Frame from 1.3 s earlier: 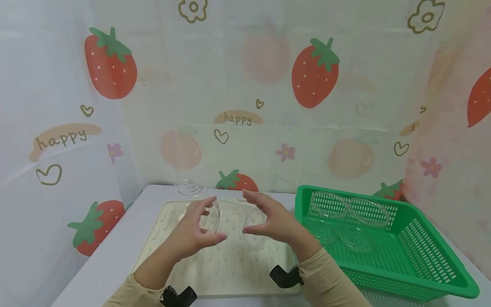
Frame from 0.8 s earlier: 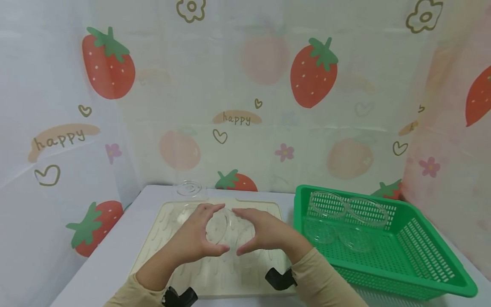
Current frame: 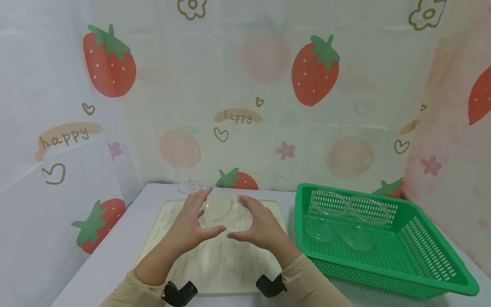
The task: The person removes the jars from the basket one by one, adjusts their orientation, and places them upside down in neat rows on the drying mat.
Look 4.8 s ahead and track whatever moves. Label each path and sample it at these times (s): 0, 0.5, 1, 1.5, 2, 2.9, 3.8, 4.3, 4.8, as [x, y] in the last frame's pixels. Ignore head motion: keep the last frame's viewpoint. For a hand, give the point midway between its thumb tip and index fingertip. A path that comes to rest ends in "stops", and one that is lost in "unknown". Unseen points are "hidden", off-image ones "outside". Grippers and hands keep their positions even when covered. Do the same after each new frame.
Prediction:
clear plastic jar: [222, 219] [231, 205] [239, 199] [246, 199] stops
left hand: [218, 204] [207, 195] [207, 198] [212, 203] [214, 205] [210, 205] [214, 202] [214, 189] [230, 180]
right hand: [231, 210] [235, 199] [243, 193] [249, 192] [250, 196] [255, 191] [255, 177] [256, 167] [288, 161]

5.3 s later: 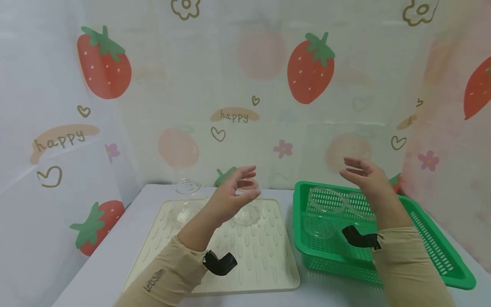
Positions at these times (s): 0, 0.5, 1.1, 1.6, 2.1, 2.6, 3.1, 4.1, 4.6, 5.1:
clear plastic jar: [360, 219] [360, 219] [360, 219] [360, 219] [360, 220] [359, 219] [357, 216] [362, 214] [370, 211] [379, 201]
left hand: [255, 177] [275, 185] [272, 187] [271, 189] [272, 192] [272, 193] [274, 195] [272, 197] stops
right hand: [333, 163] [370, 175] [366, 188] [362, 196] [359, 204] [358, 203] [354, 198] [354, 193] [361, 193] [372, 184]

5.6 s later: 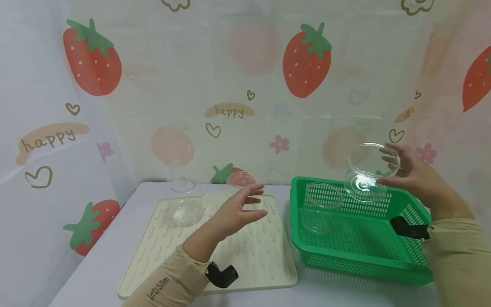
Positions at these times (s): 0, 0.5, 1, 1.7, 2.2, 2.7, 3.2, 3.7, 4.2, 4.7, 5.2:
clear plastic jar: [370, 172] [338, 168] [301, 173] [267, 183] [253, 189] [248, 192] [244, 191] [230, 197] [231, 207] [223, 215] [215, 222]
left hand: [262, 195] [254, 193] [249, 191] [237, 194] [233, 196] [228, 195] [222, 192] [212, 191] [214, 197] [223, 209] [217, 208]
right hand: [367, 161] [340, 161] [308, 167] [281, 175] [269, 181] [269, 179] [267, 178] [269, 172] [239, 194] [228, 212] [221, 212]

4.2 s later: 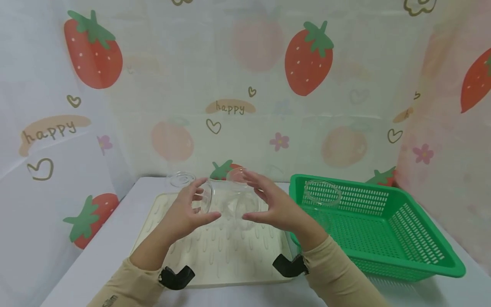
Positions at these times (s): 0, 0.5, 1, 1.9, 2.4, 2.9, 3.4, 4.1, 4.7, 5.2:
clear plastic jar: [232, 203] [224, 211] [216, 217] [181, 236] [179, 239] stops
left hand: [214, 192] [223, 204] [218, 203] [182, 181] unknown
right hand: [240, 191] [228, 208] [221, 207] [187, 215] [185, 220] [186, 218] [207, 190] [260, 155] [313, 151] [324, 165]

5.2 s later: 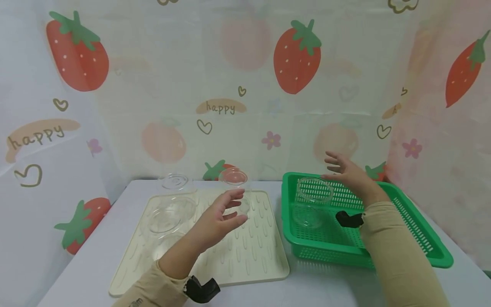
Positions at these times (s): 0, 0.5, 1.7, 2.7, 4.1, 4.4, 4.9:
clear plastic jar: [311, 203] [311, 203] [306, 199] [310, 197] [315, 165] [297, 167] [269, 178]
right hand: [315, 163] [311, 179] [306, 182] [304, 179] [314, 152] [299, 155] [276, 164]

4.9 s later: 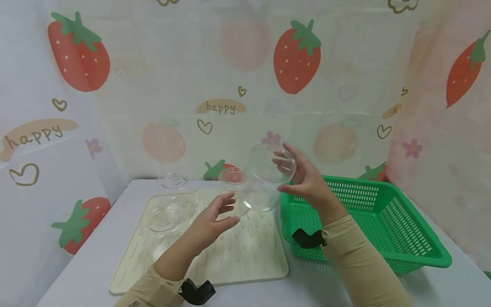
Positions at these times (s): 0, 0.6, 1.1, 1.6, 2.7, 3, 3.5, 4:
clear plastic jar: [267, 177] [250, 188] [244, 191] [238, 190] [228, 194] [235, 213] [228, 217] [225, 220]
left hand: [235, 202] [227, 200] [226, 198] [217, 191] [206, 190] [216, 197] [224, 207] [224, 202]
right hand: [275, 164] [263, 174] [258, 175] [256, 178] [254, 179] [243, 188] [228, 214] [230, 210]

